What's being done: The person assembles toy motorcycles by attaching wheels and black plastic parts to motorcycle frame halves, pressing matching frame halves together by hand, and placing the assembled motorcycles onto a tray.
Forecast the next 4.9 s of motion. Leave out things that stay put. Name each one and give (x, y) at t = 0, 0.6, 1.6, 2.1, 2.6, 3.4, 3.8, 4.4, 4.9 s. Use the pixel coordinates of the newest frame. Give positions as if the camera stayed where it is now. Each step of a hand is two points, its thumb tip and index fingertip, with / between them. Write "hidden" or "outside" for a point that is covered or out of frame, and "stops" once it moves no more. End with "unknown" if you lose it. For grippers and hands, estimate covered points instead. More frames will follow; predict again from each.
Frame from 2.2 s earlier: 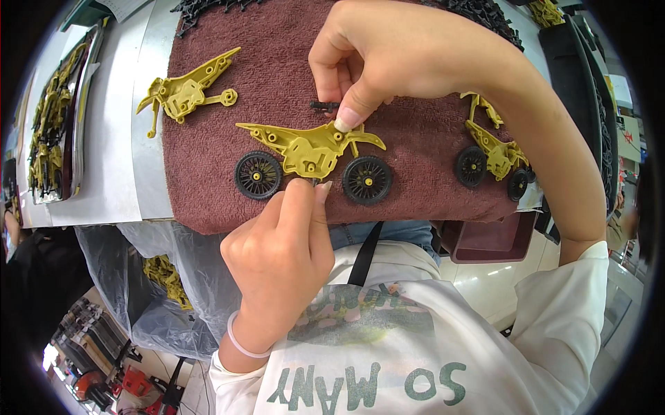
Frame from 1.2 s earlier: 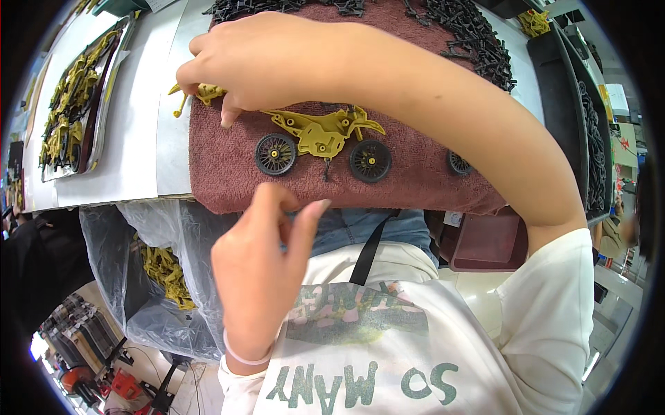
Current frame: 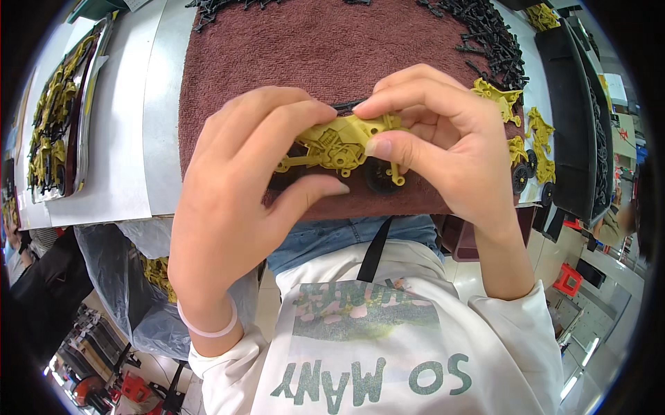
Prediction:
yellow motorcycle frame half with wheels: (335, 156) (336, 151) (326, 197) (324, 204) (376, 201) (372, 203) (29, 171) hidden hidden
yellow motorcycle frame half: (338, 143) (336, 142) (325, 207) (324, 221) (374, 219) (375, 217) (26, 170) hidden hidden
black plastic handlebar: (349, 106) (362, 103) (385, 191) (410, 186) hidden hidden hidden hidden hidden
small black kickstand: (337, 183) (341, 189) hidden hidden (320, 233) (319, 211) hidden hidden hidden
yellow motorcycle frame half with wheels: (515, 153) (515, 153) (515, 153) (515, 153) (515, 153) (515, 153) (515, 153) (515, 153) (499, 155)
left hand: (315, 167)/(320, 117) (308, 171)/(311, 125) (314, 238)/(270, 180) (324, 260)/(251, 157) (348, 238)/(311, 203) (338, 234)/(323, 191) (27, 199)/(30, 189) (31, 186)/(26, 190) (22, 174)/(21, 167)
right hand: (371, 153)/(360, 115) (364, 149)/(407, 89) (350, 238)/(359, 159) (365, 243)/(356, 157) (354, 244)/(351, 184) (339, 256)/(343, 173) (377, 249)/(354, 121) (377, 211)/(372, 164) (484, 178)/(492, 151)

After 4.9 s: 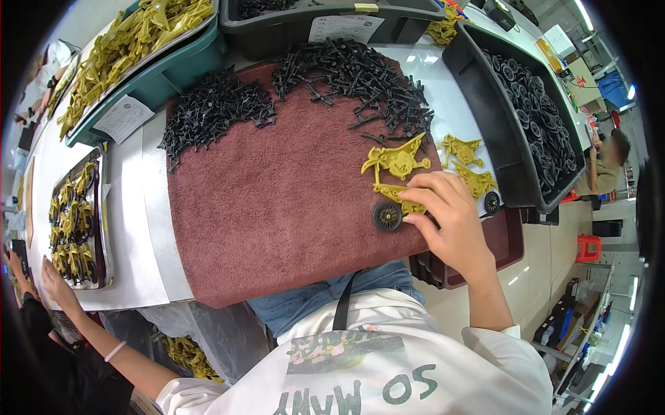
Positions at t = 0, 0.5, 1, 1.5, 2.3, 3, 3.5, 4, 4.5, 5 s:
yellow motorcycle frame half with wheels: (407, 201) (316, 225) (326, 230) stops
yellow motorcycle frame half: (397, 160) (319, 174) (307, 177) (321, 172) stops
black plastic handlebar: hidden hidden hidden (407, 141) (399, 139) (357, 200) (341, 214) hidden hidden hidden
small black kickstand: hidden hidden hidden (228, 179) (290, 295) (318, 316) (313, 303) (300, 302) (327, 286) (333, 249)
left hand: (47, 259)/(43, 253) (245, 129)/(246, 111) (251, 134)/(246, 117) (217, 176)/(220, 169) (285, 292)/(281, 294) (323, 317)/(317, 316) (319, 308)/(315, 305) (340, 303)/(330, 294) (335, 292)/(332, 295) (334, 255)/(330, 274)
right hand: (413, 220)/(408, 197) (325, 246)/(313, 224) (322, 193)/(303, 174) (417, 146)/(418, 131) (398, 146)/(398, 128) (366, 196)/(363, 186) (349, 216)/(350, 209) (335, 306)/(327, 301) (371, 219)/(363, 203) (364, 212)/(354, 201)

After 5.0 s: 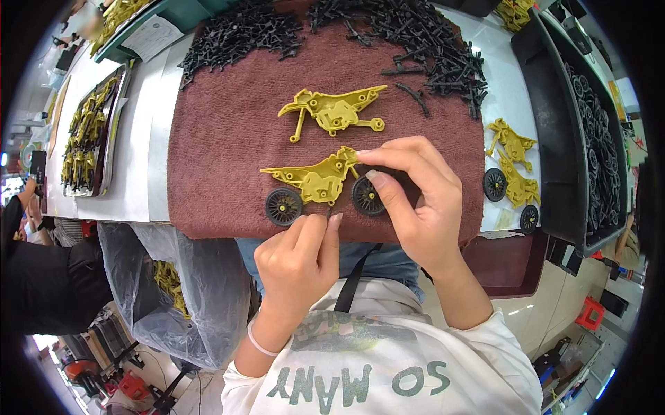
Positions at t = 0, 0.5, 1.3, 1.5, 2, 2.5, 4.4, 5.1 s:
yellow motorcycle frame half with wheels: (320, 182) (317, 186) (323, 183) (323, 182) (325, 179) (327, 181) (329, 181) (325, 195)
yellow motorcycle frame half: (335, 113) (335, 113) (335, 113) (335, 113) (335, 113) (335, 113) (288, 85) (329, 183)
left hand: (332, 217)/(320, 238) (327, 219)/(314, 240) (332, 218)/(322, 233) (334, 217)/(324, 233) (341, 210)/(326, 232) (339, 215)/(324, 234) (315, 202)/(306, 165) (307, 214)/(304, 168)
right hand: (377, 174)/(367, 156) (370, 187)/(363, 168) (349, 153)/(343, 134) (328, 144)/(333, 129) (340, 142)/(342, 123) (335, 139)/(335, 128) (307, 97)/(284, 76) (341, 187)/(345, 145)

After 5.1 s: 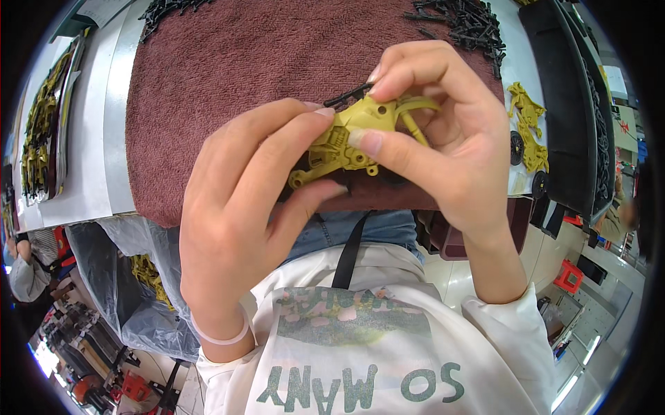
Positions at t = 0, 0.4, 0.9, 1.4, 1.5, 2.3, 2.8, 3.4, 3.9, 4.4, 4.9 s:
yellow motorcycle frame half with wheels: (338, 156) (337, 147) (335, 147) (336, 144) (335, 145) (334, 143) (337, 159) (319, 193) (303, 201) (372, 195) (379, 234)
yellow motorcycle frame half: (345, 140) (336, 137) (334, 137) (336, 137) (334, 137) (333, 136) (336, 167) (316, 208) (304, 214) (373, 211) (377, 249)
black plastic handlebar: (349, 94) (353, 91) (354, 91) (351, 87) (349, 86) (345, 85) (372, 113) (386, 197) (377, 188) hidden hidden
small black kickstand: (347, 183) (346, 186) (350, 186) (352, 184) (352, 184) (354, 182) hidden hidden hidden (322, 229) (306, 263)
left hand: (314, 181)/(314, 120) (296, 169)/(303, 120) (290, 170)/(297, 121) (296, 172)/(295, 123) (296, 173)/(293, 124) (301, 178)/(290, 133) (318, 193)/(290, 139) (305, 237)/(271, 176) (297, 228)/(248, 159) (341, 246)/(292, 198) (309, 252)/(305, 233)
right hand: (365, 145)/(376, 89) (356, 144)/(372, 112) (347, 149)/(370, 113) (351, 145)/(367, 104) (350, 145)/(367, 101) (354, 137)/(365, 102) (355, 171)/(426, 84) (343, 244)/(341, 168) (343, 235)/(332, 176) (353, 238)/(344, 176) (334, 257)/(326, 221)

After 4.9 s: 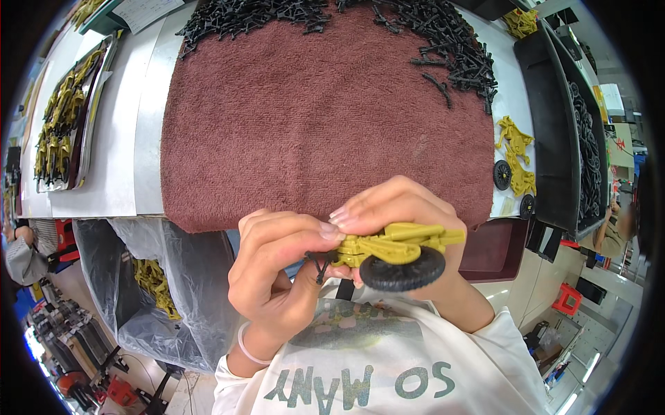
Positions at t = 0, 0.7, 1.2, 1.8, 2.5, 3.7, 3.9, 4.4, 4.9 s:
yellow motorcycle frame half with wheels: (384, 240) (341, 216) (39, 120) (50, 150) hidden hidden hidden hidden hidden
yellow motorcycle frame half: (382, 252) (350, 217) (39, 115) (49, 148) hidden hidden hidden hidden hidden
left hand: (323, 256)/(324, 235) (330, 252)/(318, 192) (32, 125)/(25, 137) (71, 101)/(60, 104) (84, 96)/(72, 99) (171, 266)/(174, 260) (183, 244)/(180, 234) (237, 138)/(223, 126) (239, 165)/(230, 146)
right hand: (346, 258)/(344, 225) (340, 263)/(336, 168) (328, 209)/(335, 167) (337, 192)/(339, 181) (338, 183)/(337, 176) (368, 186)/(357, 181) (403, 189)/(392, 186) (453, 214)/(445, 209) (502, 165)/(510, 149)

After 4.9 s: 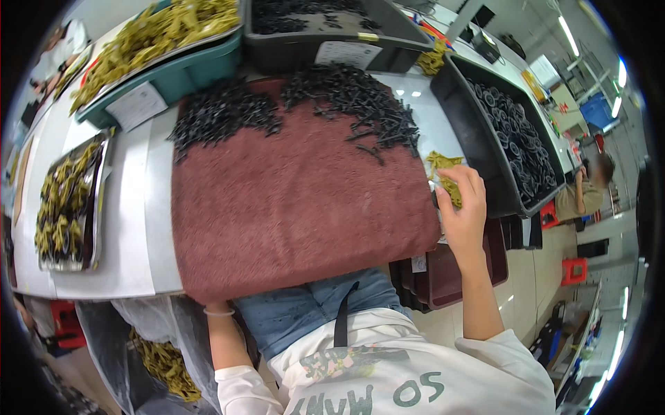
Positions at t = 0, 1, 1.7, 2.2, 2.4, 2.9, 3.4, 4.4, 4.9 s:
yellow motorcycle frame half with wheels: (452, 190) (438, 180) (341, 206) (341, 206) (341, 206) (341, 206) (341, 206) (341, 206) (328, 211)
black plastic handlebar: hidden (368, 150) (374, 158) (378, 164) (375, 169) (371, 178) (366, 200) (382, 201) (366, 197)
small black kickstand: hidden hidden (267, 131) (270, 133) (269, 132) (256, 109) (273, 229) (326, 241) (326, 240)
left hand: (228, 252)/(217, 236) (210, 293)/(213, 269) (267, 138)/(264, 124) (268, 138)/(265, 127) (265, 140)/(262, 130) (267, 115)/(264, 114) (269, 229)/(265, 221) (327, 244)/(318, 260) (332, 243)/(322, 258)
right hand: (440, 191)/(442, 177) (433, 197)/(428, 166) (374, 168)/(371, 155) (382, 166)/(372, 150) (378, 171)/(370, 161) (379, 179)/(368, 171) (379, 210)/(371, 197) (379, 207)/(377, 196) (371, 206)/(365, 191)

